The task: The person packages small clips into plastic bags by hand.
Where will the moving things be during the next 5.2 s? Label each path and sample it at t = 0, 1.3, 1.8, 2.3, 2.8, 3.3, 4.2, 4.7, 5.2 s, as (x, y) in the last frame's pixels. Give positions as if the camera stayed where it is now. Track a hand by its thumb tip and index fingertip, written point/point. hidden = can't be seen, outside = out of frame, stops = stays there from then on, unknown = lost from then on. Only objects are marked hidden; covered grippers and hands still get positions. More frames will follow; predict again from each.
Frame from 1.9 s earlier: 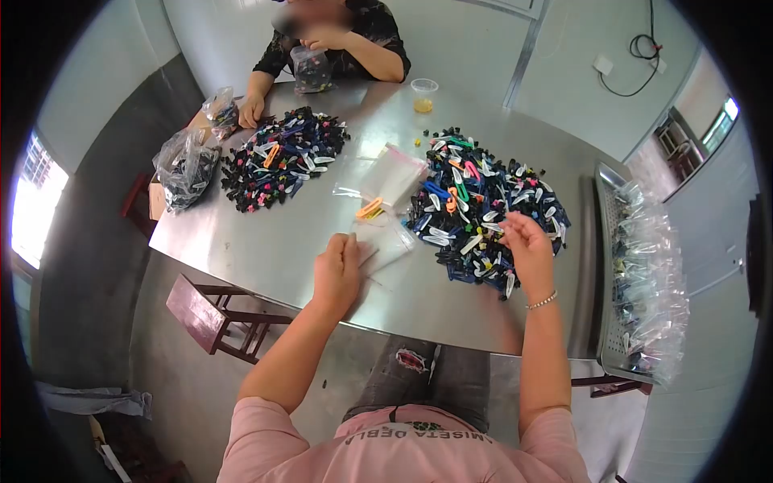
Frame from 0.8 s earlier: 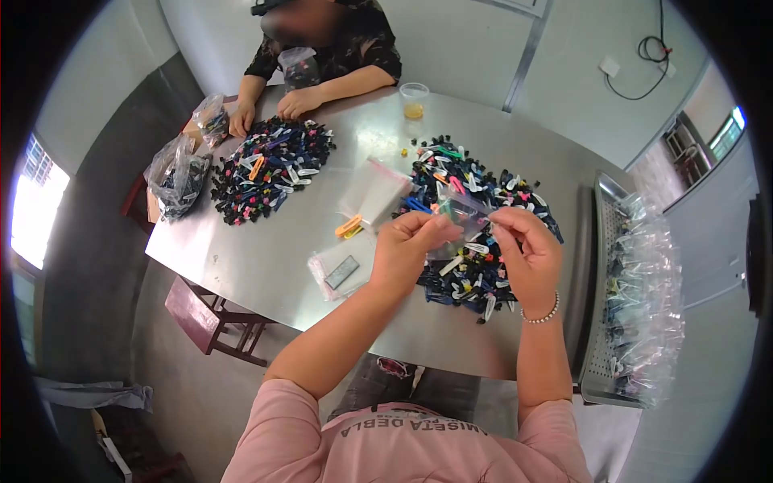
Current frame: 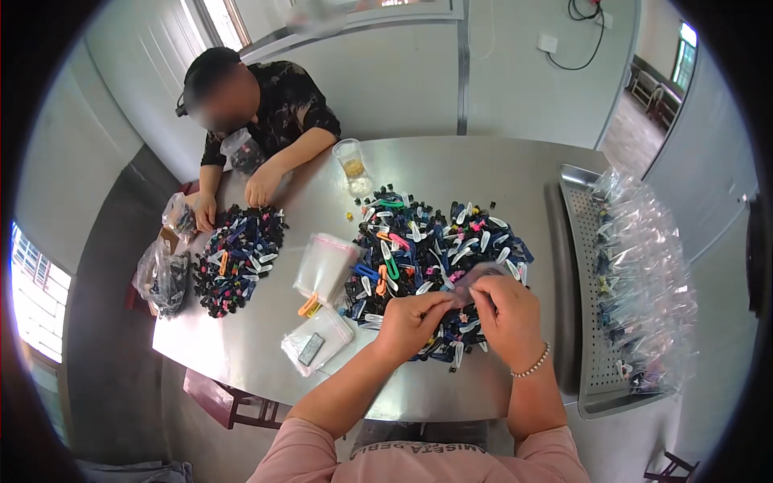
small clear plastic bag: (476, 285) (500, 259) (441, 317) (438, 335) (417, 284) (422, 284) (432, 288) (444, 306) (443, 298)
few pink and dark blue hair clips: hidden hidden hidden hidden hidden hidden (479, 268) (466, 291) (454, 285)
left hand: (449, 305)/(453, 296) (431, 299)/(418, 264) (418, 321)/(434, 287) (432, 344)/(449, 320) (425, 312)/(423, 291) (427, 308)/(425, 292) (433, 311)/(438, 305) (449, 332)/(452, 320) (445, 324)/(451, 308)
right hand: (477, 293)/(481, 288) (488, 275)/(489, 246) (433, 339)/(428, 321) (431, 354)/(422, 337) (495, 277)/(494, 265) (463, 302)/(462, 278) (476, 278)/(475, 268) (466, 300)/(462, 281) (475, 287)/(469, 280)

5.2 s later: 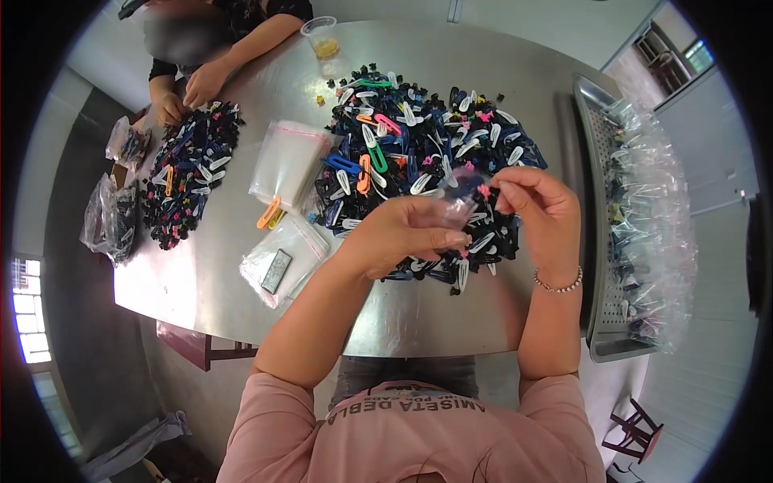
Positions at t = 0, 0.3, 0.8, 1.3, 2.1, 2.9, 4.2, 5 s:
small clear plastic bag: (455, 199) (442, 182) (452, 199) (426, 170) (427, 173) (447, 194) hidden hidden
few pink and dark blue hair clips: (470, 184) (445, 171) (456, 194) (435, 210) (425, 215) hidden hidden hidden
left hand: (458, 236)/(462, 214) (452, 223)/(456, 201) (458, 238)/(465, 216) (433, 202)/(443, 192) (425, 185)/(444, 191) (457, 234)/(465, 220) (432, 194)/(440, 185) (279, 296)/(260, 277)
right hand: (502, 189)/(495, 178) (506, 180)/(501, 169) (469, 210)/(472, 179) (524, 178)/(521, 170) (510, 184)/(509, 176) (473, 211)/(470, 201) (556, 289)/(579, 265) (337, 313)/(321, 297)

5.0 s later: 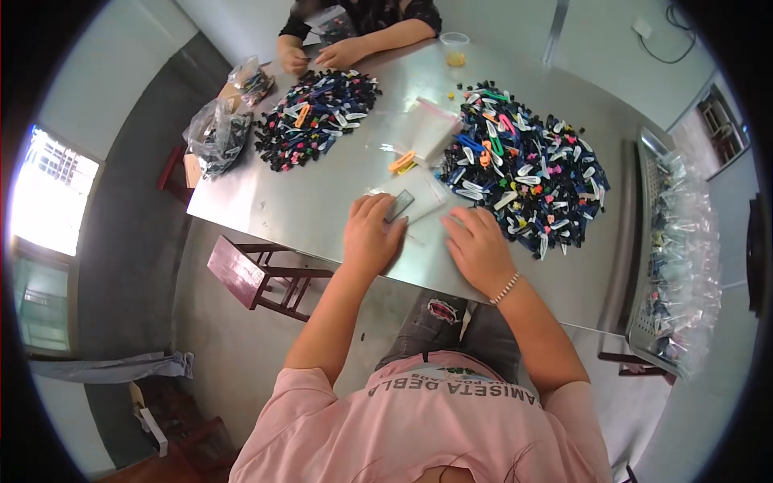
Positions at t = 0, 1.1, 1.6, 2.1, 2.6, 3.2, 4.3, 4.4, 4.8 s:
small clear plastic bag: (408, 197) (456, 207) (529, 166) (535, 164) (536, 165) (537, 172) (544, 171) (542, 174) (537, 181)
left hand: (400, 221)/(390, 200) (436, 173)/(445, 187) (514, 174)/(515, 177) (520, 167)/(523, 160) (523, 169)/(525, 161) (520, 168)/(520, 163) (536, 190)/(544, 137) (539, 196)/(529, 127) (526, 189)/(524, 187)
right hand: (450, 243)/(446, 223) (488, 212)/(495, 217) (568, 160)/(558, 144) (548, 181)/(557, 163) (553, 177)/(559, 174) (553, 177)/(558, 174) (555, 178)/(552, 172) (556, 188)/(554, 182) (551, 191)/(551, 183)

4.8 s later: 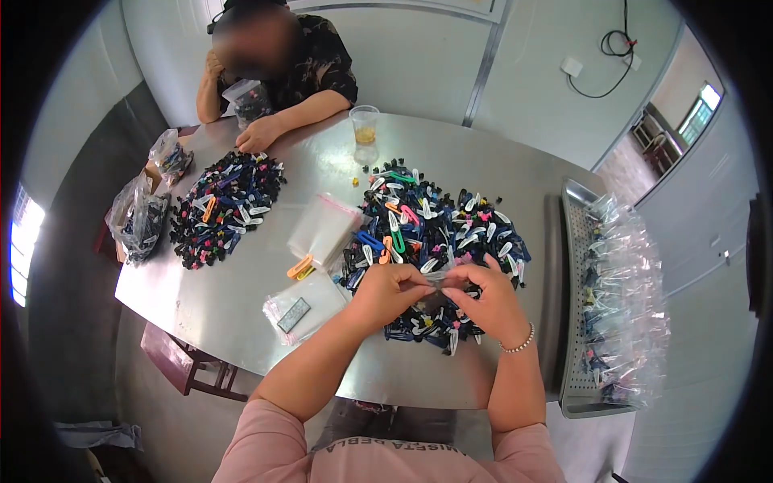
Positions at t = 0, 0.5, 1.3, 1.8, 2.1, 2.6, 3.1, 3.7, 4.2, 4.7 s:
small clear plastic bag: (437, 283) (442, 279) (445, 291) (444, 288) (446, 285) (451, 294) (447, 288) (437, 274) (438, 277) (440, 283)
few small pink, green and black claw clips: hidden hidden hidden hidden hidden hidden (472, 224) (486, 244) (481, 242) (466, 256)
left hand: (427, 291)/(425, 289) (433, 305)/(439, 284) (433, 333)/(453, 306) (437, 326)/(451, 303) (445, 316)/(454, 298) (444, 311)/(451, 304) (441, 307)/(449, 302) (440, 289)/(442, 296) (442, 295)/(440, 300) (446, 304)/(447, 306)
right hand: (452, 293)/(452, 285) (451, 287)/(451, 287) (427, 313)/(427, 307) (423, 312)/(425, 307) (440, 298)/(443, 297) (498, 245)/(498, 233) (471, 225)/(467, 215) (496, 232)/(485, 226) (491, 236)/(482, 230) (481, 240)/(464, 231)

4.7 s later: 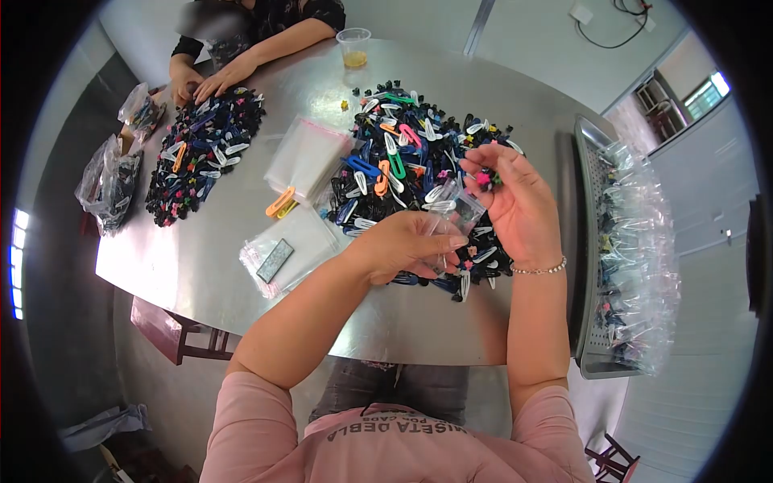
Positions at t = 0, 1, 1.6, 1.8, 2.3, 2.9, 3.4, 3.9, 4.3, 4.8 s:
small clear plastic bag: (452, 214) (429, 177) (438, 191) (438, 191) (443, 197) (444, 197) (451, 207) (475, 193) (567, 190) hidden
few small pink, green and black claw clips: (487, 179) (433, 195) (434, 209) (436, 210) (438, 215) (438, 221) (440, 229) (462, 224) (524, 221) hidden
black snap hair clip: hidden hidden (526, 157) (516, 163) (484, 180) (434, 207) (443, 215) (458, 211) hidden hidden
left hand: (460, 239)/(460, 243) (442, 205)/(450, 184) (444, 213)/(453, 206) (448, 212)/(456, 210) (451, 220)/(458, 216) (453, 227)/(458, 214) (456, 240)/(462, 222) (456, 239)/(462, 218) (455, 234)/(460, 223) (455, 235)/(461, 226)
right hand: (506, 159)/(484, 148) (515, 180)/(517, 172) (523, 158)/(522, 157) (517, 165)/(520, 164) (513, 162)/(517, 166) (479, 182)/(478, 161) (469, 197)/(467, 179) (499, 177)/(492, 178) (586, 182)/(579, 184) (651, 274)/(663, 273)

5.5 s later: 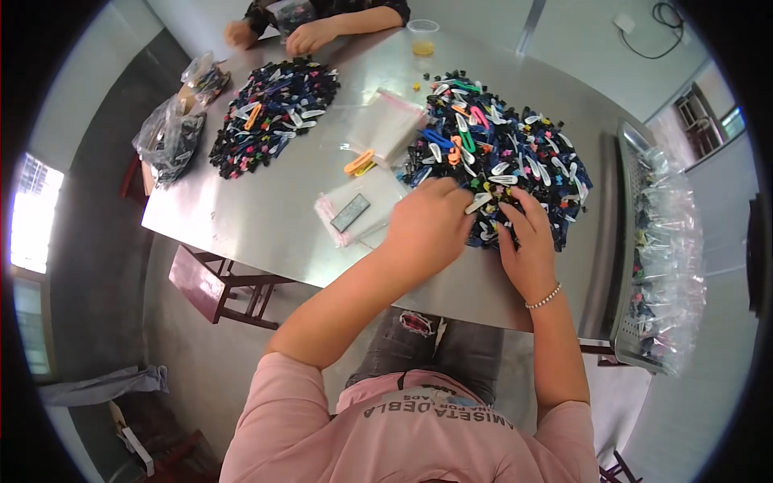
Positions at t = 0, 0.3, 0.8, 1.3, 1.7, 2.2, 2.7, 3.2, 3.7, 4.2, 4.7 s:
small clear plastic bag: hidden (368, 199) (369, 199) (372, 201) (364, 184) (490, 155) (506, 148) (515, 164) (513, 189) (530, 186) (529, 195)
left hand: (468, 218)/(465, 202) (387, 238)/(380, 217) (369, 223)/(370, 219) (340, 188)/(346, 207) (328, 168)/(347, 174) (449, 125)/(456, 128) (496, 167)/(501, 176) (499, 182)/(502, 177) (503, 208)/(514, 195) (509, 222)/(520, 194) (509, 232)/(525, 210)
right hand: (506, 225)/(506, 203) (510, 226)/(506, 210) (515, 227)/(511, 218) (516, 228)/(511, 219) (495, 231)/(500, 208) (530, 159)/(526, 155) (536, 156)/(541, 136) (518, 173)/(524, 166) (515, 198)/(516, 190) (520, 203)/(515, 195) (505, 219)/(498, 206)

